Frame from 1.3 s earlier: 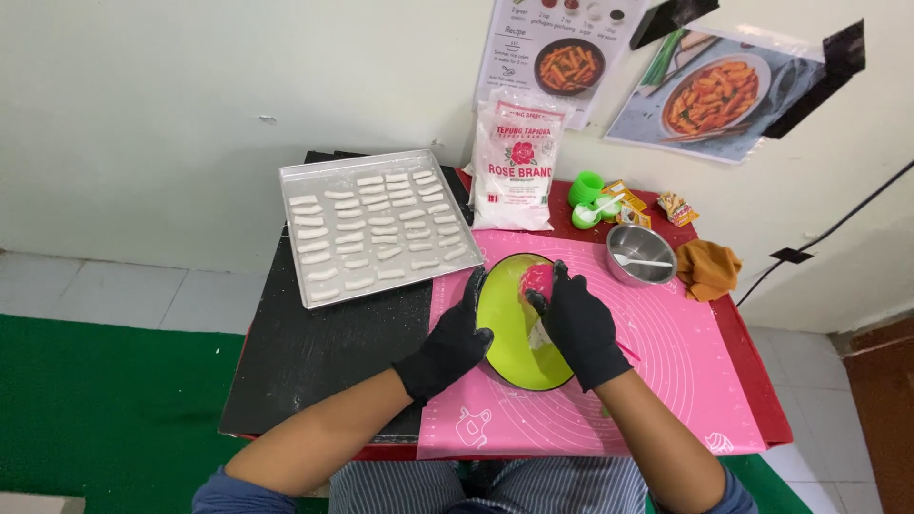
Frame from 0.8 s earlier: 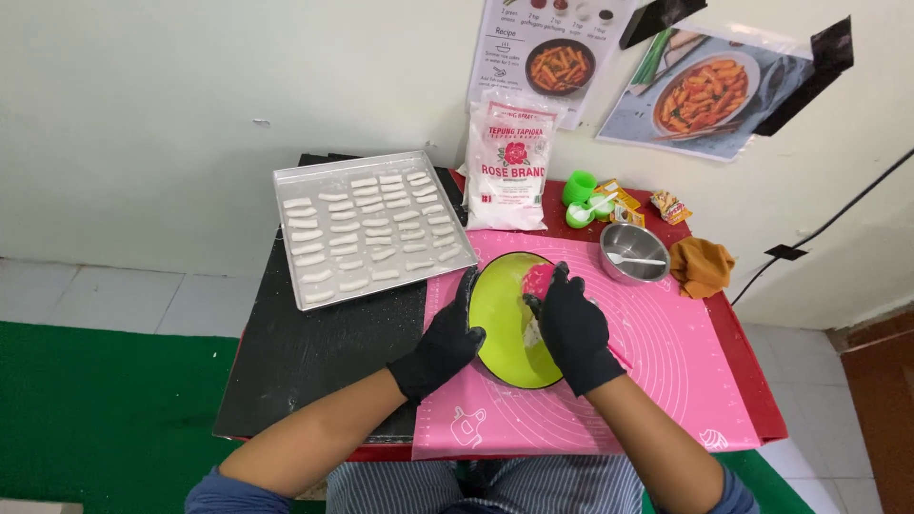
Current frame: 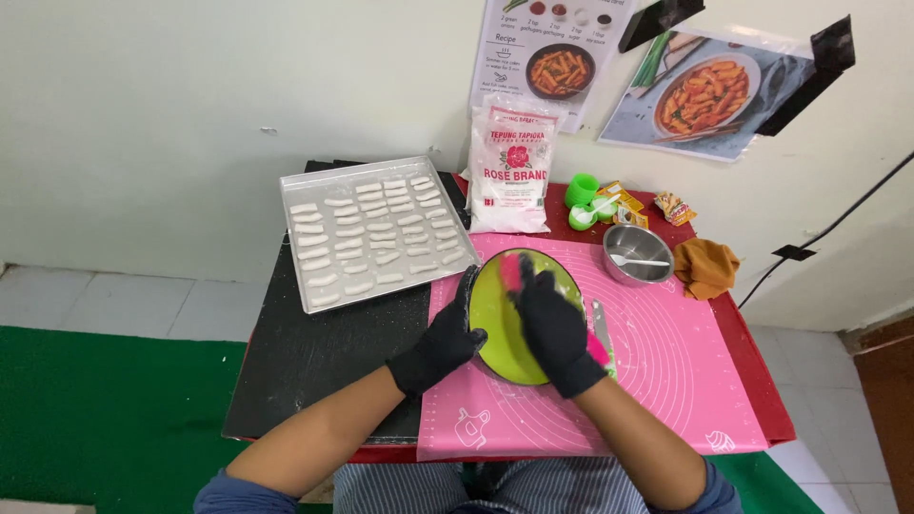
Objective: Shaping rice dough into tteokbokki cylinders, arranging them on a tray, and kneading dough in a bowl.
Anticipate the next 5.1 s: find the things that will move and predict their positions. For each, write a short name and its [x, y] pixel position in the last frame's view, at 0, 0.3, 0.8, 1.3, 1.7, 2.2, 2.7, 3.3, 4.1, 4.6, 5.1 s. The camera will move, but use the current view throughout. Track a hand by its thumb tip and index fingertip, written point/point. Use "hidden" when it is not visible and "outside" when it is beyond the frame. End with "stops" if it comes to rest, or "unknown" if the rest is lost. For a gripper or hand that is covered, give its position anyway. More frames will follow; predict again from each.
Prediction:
lime green bowl with dark rim: [526, 316] [527, 322] [528, 335] [522, 325] [527, 352] [532, 343] [536, 341] [532, 336] [528, 338] [530, 332] [532, 329]
pink spatula: [514, 276] [494, 298] [502, 297] [520, 284] [494, 320] [502, 310] [500, 314] [490, 321] [514, 291] [517, 287] [496, 303]
left hand: [498, 325]/[477, 270] [499, 329]/[482, 272] [496, 337]/[486, 276] [496, 312]/[465, 267] [492, 327]/[491, 287] [496, 341]/[490, 282] [502, 337]/[493, 277] [492, 334]/[474, 274] [502, 326]/[486, 285] stops
right hand: [517, 300]/[526, 277] [507, 319]/[523, 282] [505, 322]/[516, 288] [527, 307]/[532, 270] [511, 344]/[514, 315] [520, 339]/[530, 309] [514, 334]/[534, 307] [497, 343]/[504, 313] [523, 314]/[522, 277] [523, 304]/[535, 279] [503, 323]/[517, 294]

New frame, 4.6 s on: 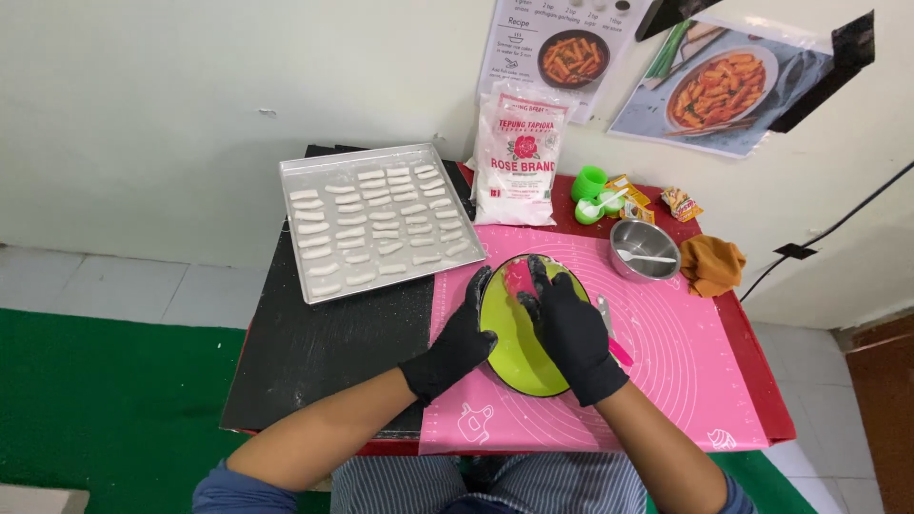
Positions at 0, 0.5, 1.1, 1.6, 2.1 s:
pink spatula: [521, 280] [500, 296] [523, 274] [489, 308] [488, 300]
left hand: [504, 327]/[487, 276] [507, 327]/[488, 271] [507, 328]/[483, 276] [496, 311]/[473, 265] [501, 308]/[468, 258]
right hand: [527, 297]/[541, 272] [507, 316]/[522, 287] [515, 295]/[539, 270] [500, 333]/[509, 302] [498, 324]/[512, 296]

